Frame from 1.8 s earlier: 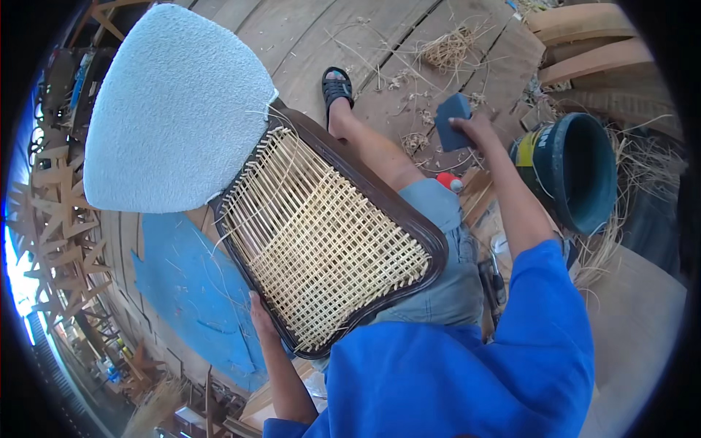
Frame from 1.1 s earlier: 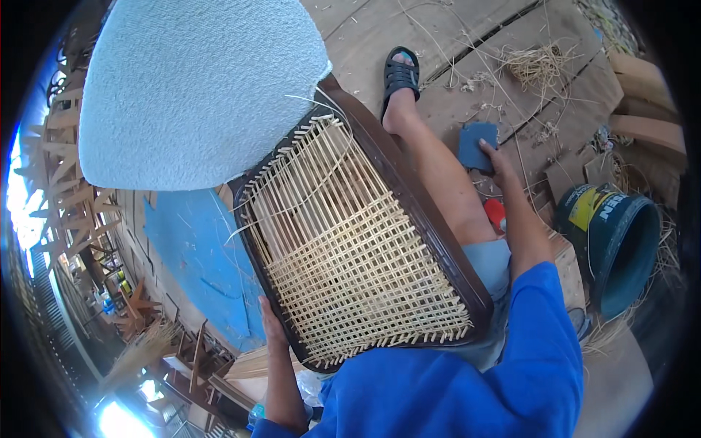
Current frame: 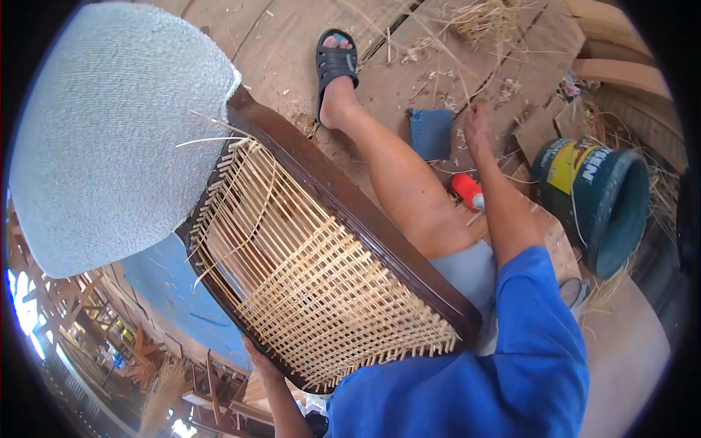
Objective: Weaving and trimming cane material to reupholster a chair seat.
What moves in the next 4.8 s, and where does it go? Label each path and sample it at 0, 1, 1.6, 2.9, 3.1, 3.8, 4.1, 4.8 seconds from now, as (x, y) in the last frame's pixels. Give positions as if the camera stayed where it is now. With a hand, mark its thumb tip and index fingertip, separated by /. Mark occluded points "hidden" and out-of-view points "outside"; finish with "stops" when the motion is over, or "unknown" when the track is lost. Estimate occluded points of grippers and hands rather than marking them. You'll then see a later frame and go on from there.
long thin cane strand: (464, 88) (377, 357) (263, 380) (334, 315) (356, 335) (374, 327) (366, 321) (387, 290)
left hand: (240, 338)/(254, 321) (277, 407)/(288, 395) (216, 434)/(221, 427) (334, 345)/(352, 336) (333, 367)/(335, 353) (285, 376)/(285, 368) (282, 369)/(283, 365) (338, 350)/(338, 341)
right hand: (469, 110)/(470, 108) (310, 388)/(304, 382) (418, 206)/(404, 186) (337, 319)/(333, 321) (390, 268)/(382, 265) (495, 215)/(489, 205) (497, 203)/(492, 194) (588, 266)/(581, 262)

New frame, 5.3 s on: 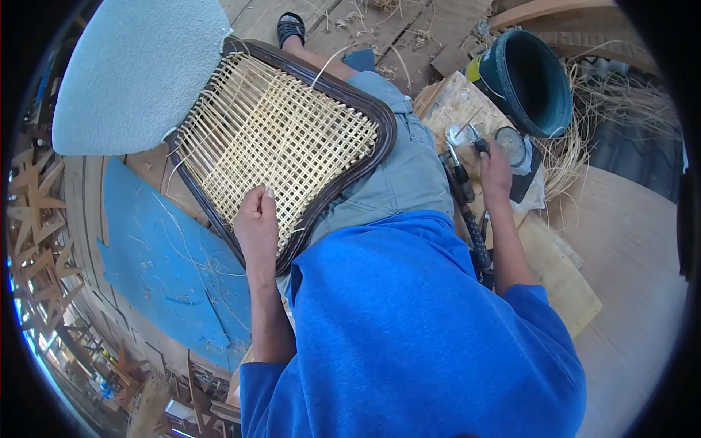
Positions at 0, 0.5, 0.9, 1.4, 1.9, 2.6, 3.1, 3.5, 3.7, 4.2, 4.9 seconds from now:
long thin cane strand: (305, 101) (297, 91) (296, 142) (306, 170) (304, 152) (309, 151) (299, 166) (241, 285) (172, 294) (158, 276) (293, 149)
black-handled knife: (481, 146) (514, 189) (393, 229) (331, 228) (335, 237) (339, 221) (376, 89) (441, 44) (485, 69) (511, 182) hidden
left hand: (268, 192)/(268, 193) (292, 205)/(296, 203) (305, 214)/(318, 213) (305, 244)/(315, 246) (301, 229)/(309, 233) (299, 249)/(306, 253) (251, 301)/(256, 304) (223, 364)/(224, 366) (213, 379)/(219, 377) (159, 272)/(157, 268) (243, 240)/(242, 235)
right hand: (482, 152)/(486, 140) (511, 142)/(523, 128) (347, 192)/(337, 174) (308, 201)/(308, 202) (303, 230)/(307, 222) (306, 213)/(308, 209) (350, 63)/(356, 69) (421, 12)/(422, 21) (479, 38)/(475, 49) (514, 157)/(516, 158) (356, 53)/(351, 53)

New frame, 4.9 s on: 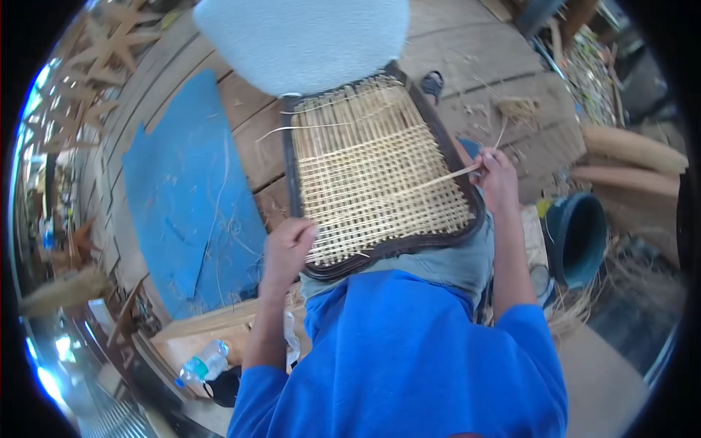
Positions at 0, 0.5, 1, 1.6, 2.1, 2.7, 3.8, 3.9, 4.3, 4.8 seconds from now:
long thin cane strand: (405, 192) (391, 183) (398, 172) (417, 183) (422, 176) (438, 199) (435, 210) (433, 215) (425, 213) (405, 250)
black-handled knife: hidden hidden hidden hidden (513, 283) (485, 294) (419, 277) (423, 277) (414, 283) (440, 265)
left hand: (316, 231)/(315, 226) (260, 228)/(258, 230) (236, 232)/(235, 232) (265, 212)/(259, 200) (394, 209)/(397, 207) (409, 231)/(411, 237) (385, 256)/(386, 256) (381, 262)/(382, 262) (380, 265)/(381, 264) (367, 283)/(368, 284)
right hand: (486, 154)/(482, 151) (511, 148)/(510, 145) (530, 138)/(527, 136) (521, 159)/(516, 156) (510, 275)/(515, 273) (489, 265)/(493, 249) (397, 254)/(399, 251) (408, 246)/(409, 245) (399, 260)/(399, 252) (427, 232)/(429, 236)

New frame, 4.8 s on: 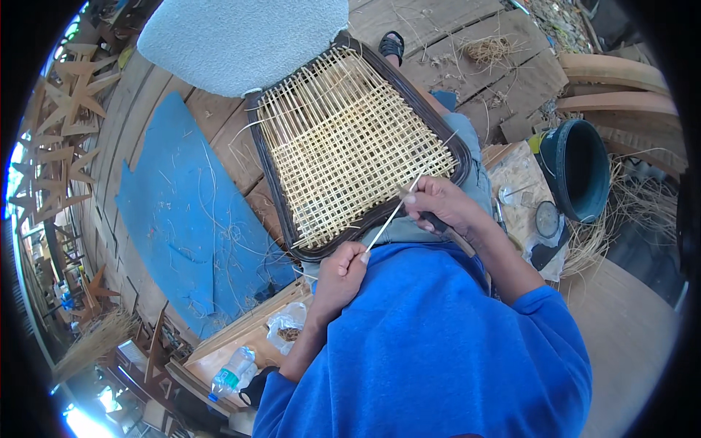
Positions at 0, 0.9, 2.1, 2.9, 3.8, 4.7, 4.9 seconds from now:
long thin cane strand: (394, 214) (387, 211) (407, 180) (387, 201) (308, 216) (389, 188) (414, 183)
black-handled knife: (434, 221) (424, 220) (482, 166) (425, 216) hidden hidden hidden
left hand: (364, 257)/(365, 257) (380, 228)/(374, 211) (365, 228)/(368, 233) (389, 201)/(390, 199) (292, 255)/(300, 256) (383, 201)/(387, 201) (395, 207)/(398, 207)
right hand: (412, 189)/(416, 193) (400, 193)/(396, 193) (471, 127)/(460, 122) (401, 191)/(403, 190) (515, 109)/(512, 124) (413, 125)/(399, 119) (486, 82)/(475, 75)

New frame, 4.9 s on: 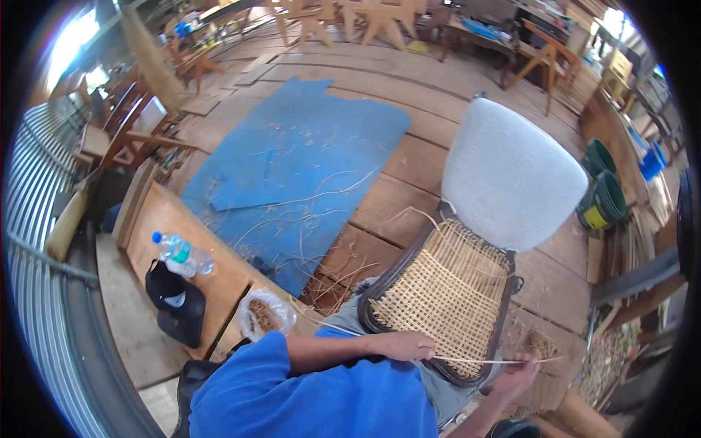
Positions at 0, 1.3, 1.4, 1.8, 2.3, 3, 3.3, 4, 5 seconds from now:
long thin cane strand: (449, 358) (440, 345) (439, 347) (451, 333) (515, 284) (521, 285) (506, 298) (500, 304) (500, 300)
left hand: (431, 356)/(428, 358) (441, 341)/(444, 335) (439, 337)/(438, 336) (451, 324)/(448, 321) (452, 290)/(454, 277) (470, 282)/(471, 271) (495, 299)/(492, 300) (489, 301)/(484, 303) (486, 296)/(482, 298)
right hand: (534, 356)/(534, 348) (439, 345)/(434, 347) (442, 346)/(441, 347) (453, 339)/(451, 341) (512, 288)/(514, 291) (523, 289)/(522, 294) (511, 298)/(513, 304) (506, 306)/(508, 309) (505, 299)/(508, 300)

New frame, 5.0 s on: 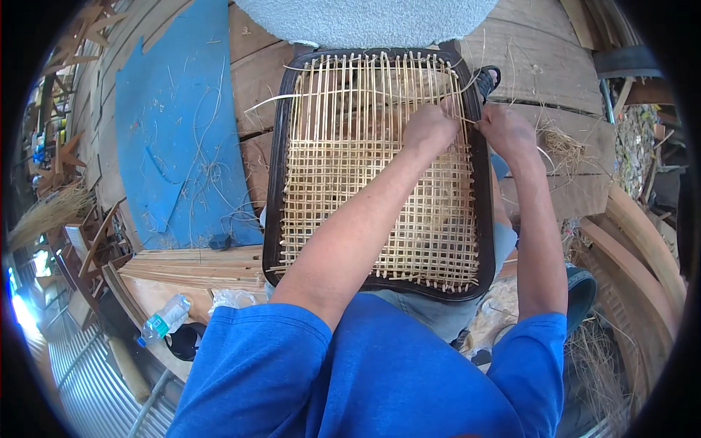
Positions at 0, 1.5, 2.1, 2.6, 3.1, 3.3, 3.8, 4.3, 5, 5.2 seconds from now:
long thin cane strand: (473, 122) (463, 119) (462, 119) (464, 118) (379, 101) (437, 97) (455, 108) (452, 118) (445, 119) (441, 118)
left hand: (448, 125)/(446, 128) (444, 122)/(441, 126) (435, 127)/(429, 126) (431, 114)/(437, 110) (337, 98)/(338, 91) (383, 95)/(381, 99) (439, 143)/(435, 130) (439, 144)/(436, 137) (417, 127)/(415, 129) (419, 121)/(414, 128)
right hand: (480, 121)/(486, 118) (476, 115)/(482, 114) (473, 117)/(477, 116) (473, 112)/(482, 110) (404, 103)/(401, 94) (460, 101)/(468, 108) (464, 106)/(470, 108) (460, 107)/(467, 112) (461, 106)/(460, 110) (460, 106)/(461, 110)

